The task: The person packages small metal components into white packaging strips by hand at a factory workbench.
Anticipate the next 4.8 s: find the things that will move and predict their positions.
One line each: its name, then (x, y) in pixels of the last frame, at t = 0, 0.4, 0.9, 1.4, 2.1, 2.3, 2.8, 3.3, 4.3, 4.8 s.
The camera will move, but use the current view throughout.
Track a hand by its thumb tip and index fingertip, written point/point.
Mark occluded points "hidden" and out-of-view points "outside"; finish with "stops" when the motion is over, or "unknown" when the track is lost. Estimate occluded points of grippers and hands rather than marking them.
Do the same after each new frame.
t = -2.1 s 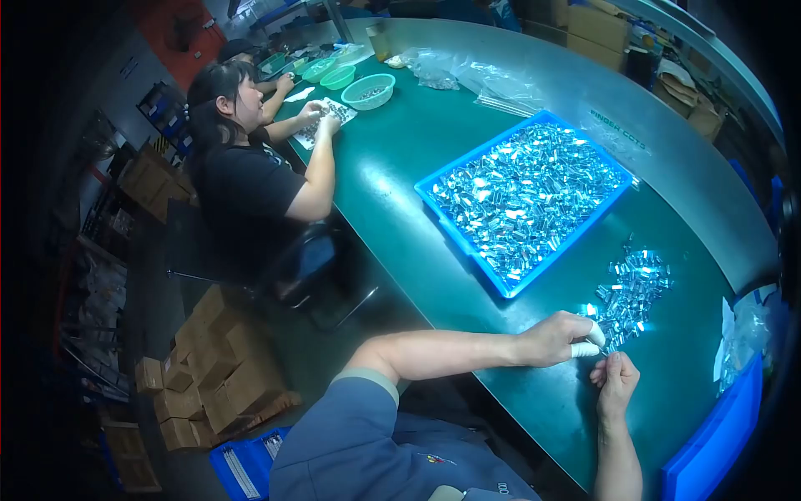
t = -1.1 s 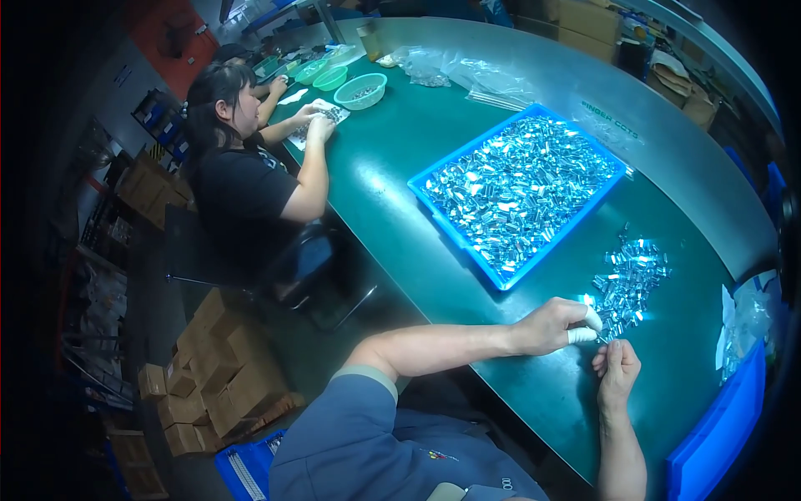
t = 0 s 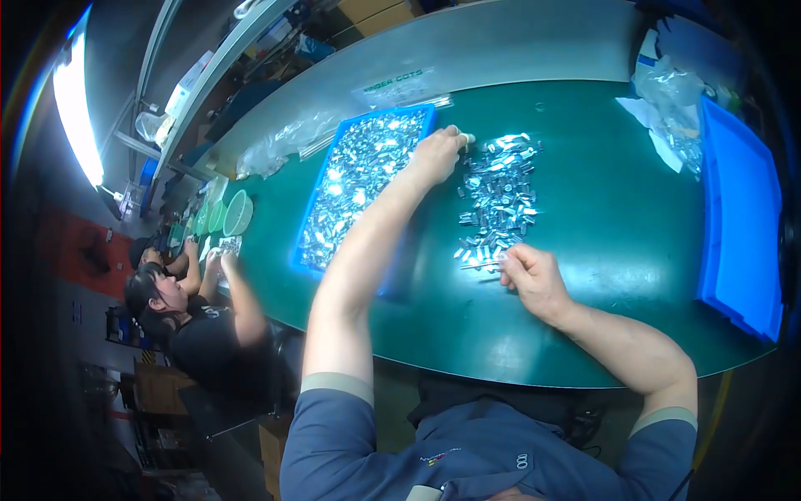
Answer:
thin metal rod: (483, 264) (488, 266) (492, 251) (520, 245) (523, 240) (524, 241) (518, 249) (514, 251) (500, 248) (480, 285)
small shiny metal sleeve: (469, 145) (457, 171) (471, 240) (490, 246) (492, 245) (494, 247) (491, 245) (504, 254) hidden hidden
left hand: (456, 154)/(469, 137) (453, 179)/(453, 171) (465, 244)/(464, 235) (483, 247)/(483, 238) (490, 250)/(488, 242) (493, 253)/(491, 243) (490, 251)/(488, 243) (501, 259)/(502, 250) (339, 186)/(334, 182) (526, 153)/(521, 133)
right hand: (502, 256)/(502, 271) (504, 260)/(503, 275) (512, 244)/(511, 259) (537, 237)/(533, 251) (544, 233)/(539, 245) (542, 234)/(538, 247) (529, 250)/(530, 268) (519, 251)/(519, 256) (518, 239)/(521, 265) (485, 290)/(501, 295)

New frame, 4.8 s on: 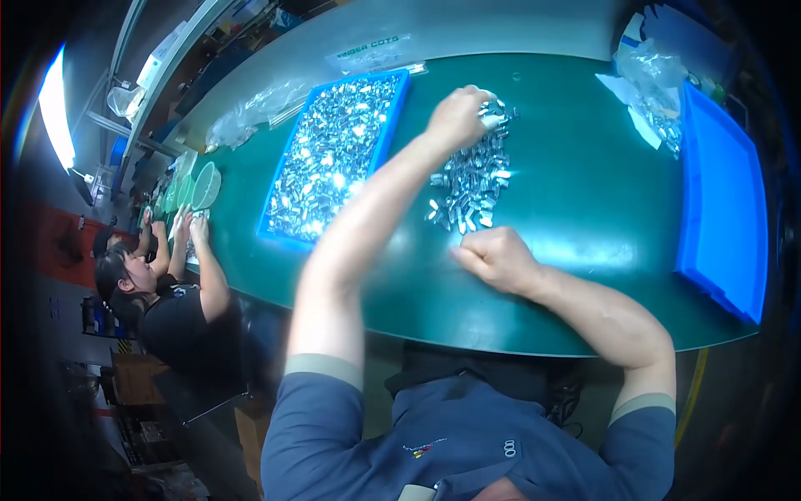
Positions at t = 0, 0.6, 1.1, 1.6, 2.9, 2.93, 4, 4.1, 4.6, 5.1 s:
thin metal rod: (448, 249) (448, 258) (464, 224) (492, 205) (492, 223) (493, 223) (495, 235) (495, 234) (491, 232) (478, 232)
small shiny metal sleeve: hidden hidden (449, 174) (460, 211) (474, 226) (474, 226) (481, 237) (482, 236) (477, 233) (377, 179)
left hand: (497, 121)/(493, 101) (509, 143)/(506, 133) (453, 185)/(451, 170) (464, 218)/(457, 212) (480, 235)/(473, 229) (479, 234)/(473, 228) (485, 246)/(480, 237) (486, 247)/(480, 236) (479, 243)/(478, 232) (378, 187)/(372, 178)
right hand: (454, 255)/(471, 260) (463, 245)/(478, 260) (480, 217)/(486, 233) (512, 197)/(509, 210) (505, 214)/(512, 238) (504, 216)/(513, 239) (509, 229)/(518, 249) (509, 230)/(516, 246) (504, 230)/(513, 245) (499, 223)/(503, 245)

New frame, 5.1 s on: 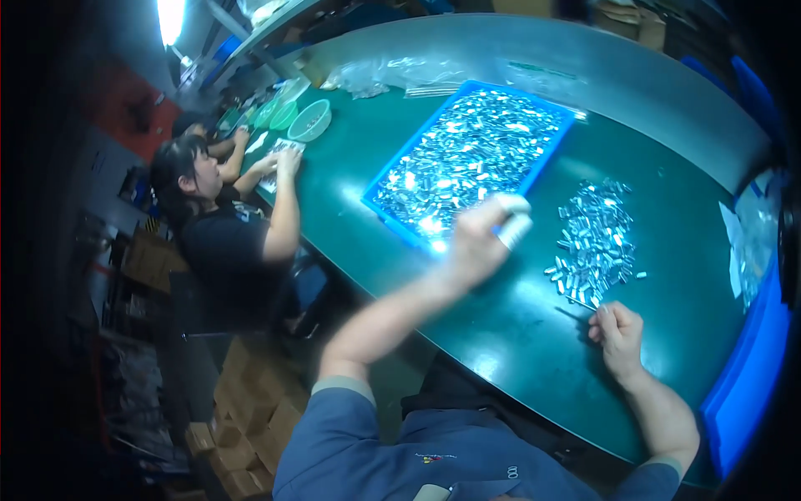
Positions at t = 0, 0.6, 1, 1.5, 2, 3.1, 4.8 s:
thin metal rod: (581, 303) (564, 303) (557, 307) (579, 283) (573, 307) (567, 306) (586, 309)
small shiny metal sleeve: hidden hidden (617, 190) (556, 273) (565, 305) (493, 154) hidden
left hand: (524, 222)/(523, 211) (570, 191)/(574, 175) (616, 196)/(617, 187) (552, 282)/(553, 267) (558, 311)/(563, 300) (492, 160)/(489, 149) (566, 315)/(570, 299)
right hand: (603, 305)/(594, 324) (584, 308)/(577, 324) (574, 312)/(570, 327) (596, 294)/(589, 303) (589, 313)/(586, 327) (588, 308)/(583, 325) (608, 307)/(601, 317)

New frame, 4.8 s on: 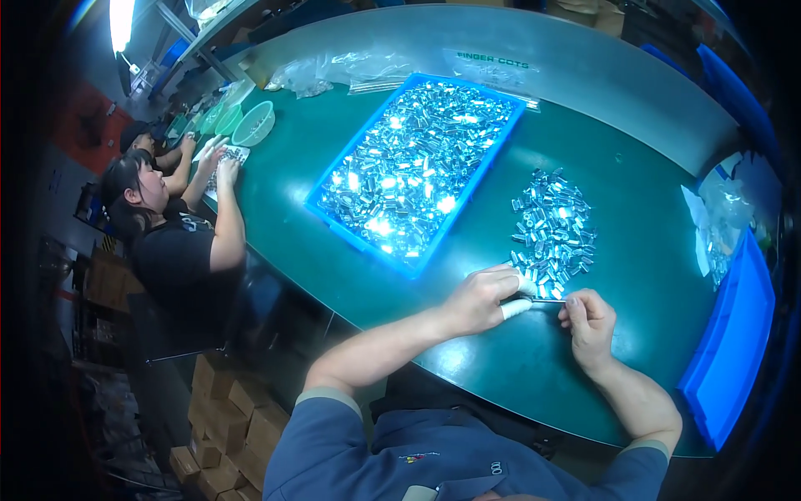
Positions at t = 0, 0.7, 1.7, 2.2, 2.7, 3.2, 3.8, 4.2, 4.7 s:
thin metal rod: (548, 301) (534, 305) (526, 298) (528, 299) (545, 280) (541, 293) (541, 306) (536, 306) (545, 292)
small shiny metal sleeve: hidden hidden hidden (535, 178) (519, 266) (524, 283) (539, 305) (539, 307) (508, 272)
left hand: (527, 308)/(530, 292) (532, 316)/(534, 302) (555, 173)/(553, 160) (533, 182)/(534, 173) (511, 274)/(511, 258) (518, 285)/(523, 273) (532, 311)/(540, 302) (535, 315)/(539, 302) (499, 278)/(502, 268)
right hand: (571, 297)/(565, 307) (545, 304)/(542, 321) (542, 301)/(540, 317) (544, 301)/(543, 320) (563, 290)/(555, 296) (559, 299)/(550, 320) (551, 312)/(546, 323) (554, 303)/(550, 312) (567, 293)/(557, 318)

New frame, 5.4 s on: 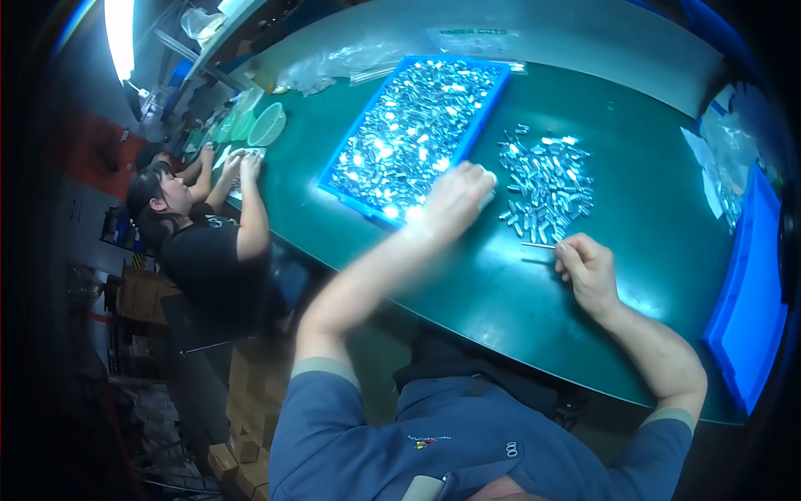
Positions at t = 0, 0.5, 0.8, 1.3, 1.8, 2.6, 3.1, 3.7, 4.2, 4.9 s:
thin metal rod: (538, 245) (540, 244) (542, 251) (540, 269) (540, 247) (525, 252) (539, 230) (544, 242) (536, 237) (532, 239)
small shiny metal sleeve: (491, 188) (527, 241) (528, 248) (539, 268) (481, 212) hidden hidden hidden hidden hidden
small shiny metal sleeve: hidden hidden hidden hidden hidden (498, 150) (526, 229) (544, 243) hidden hidden
small shiny metal sleeve: hidden hidden hidden hidden hidden hidden (484, 195) (484, 195) (484, 195) (506, 211)
left hand: (490, 198)/(488, 191) (525, 251)/(526, 236) (526, 258)/(527, 243) (532, 275)/(536, 261) (477, 216)/(477, 205) (495, 150)/(499, 140) (517, 238)/(521, 223) (537, 251)/(544, 239) (412, 115)/(411, 103) (495, 217)/(498, 200)
right hand: (558, 246)/(556, 259) (560, 248)/(559, 253) (559, 252)/(559, 260) (548, 264)/(555, 284) (559, 244)/(558, 265) (542, 250)/(546, 266) (558, 233)/(554, 243) (555, 240)/(552, 264) (559, 237)/(554, 261) (551, 242)/(550, 263)

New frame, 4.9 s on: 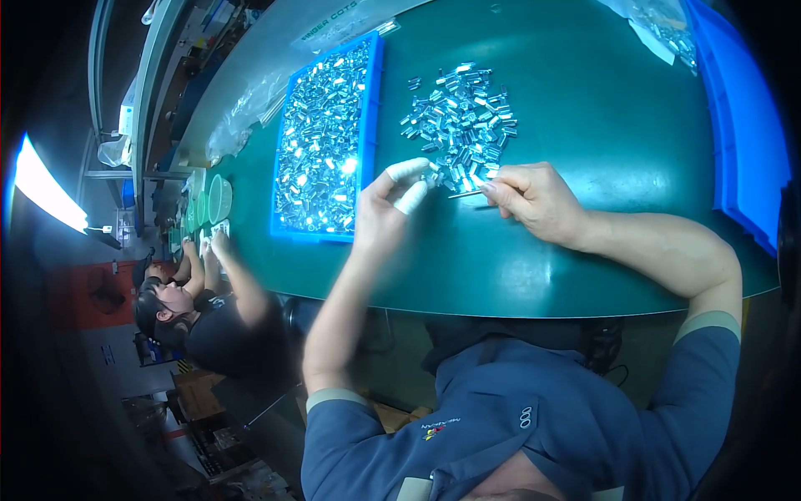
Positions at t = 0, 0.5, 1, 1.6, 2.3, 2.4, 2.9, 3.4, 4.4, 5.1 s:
thin metal rod: (466, 193) (475, 189) (480, 200) (492, 180) (491, 186) (492, 185) (498, 180) (504, 177) (505, 179) (500, 187)
small shiny metal sleeve: (432, 175) (463, 193) (481, 202) (453, 192) hidden hidden hidden hidden hidden hidden
small shiny metal sleeve: hidden hidden hidden hidden hidden hidden (427, 161) (479, 186) (483, 185) (489, 192)
left hand: (425, 187)/(423, 168) (463, 199)/(460, 185) (482, 208)/(480, 196) (452, 200)/(445, 189) (420, 142)/(419, 119) (426, 147)/(424, 131) (431, 171)/(419, 163) (486, 198)/(476, 178) (486, 194)/(476, 181) (494, 204)/(487, 191)
right hand: (485, 187)/(500, 206) (496, 176)/(497, 188) (499, 194)/(508, 208) (507, 167)/(518, 195) (507, 172)/(519, 195) (509, 173)/(522, 196) (516, 166)/(526, 188) (521, 166)/(526, 180) (519, 174)/(523, 182) (513, 184)/(520, 195)

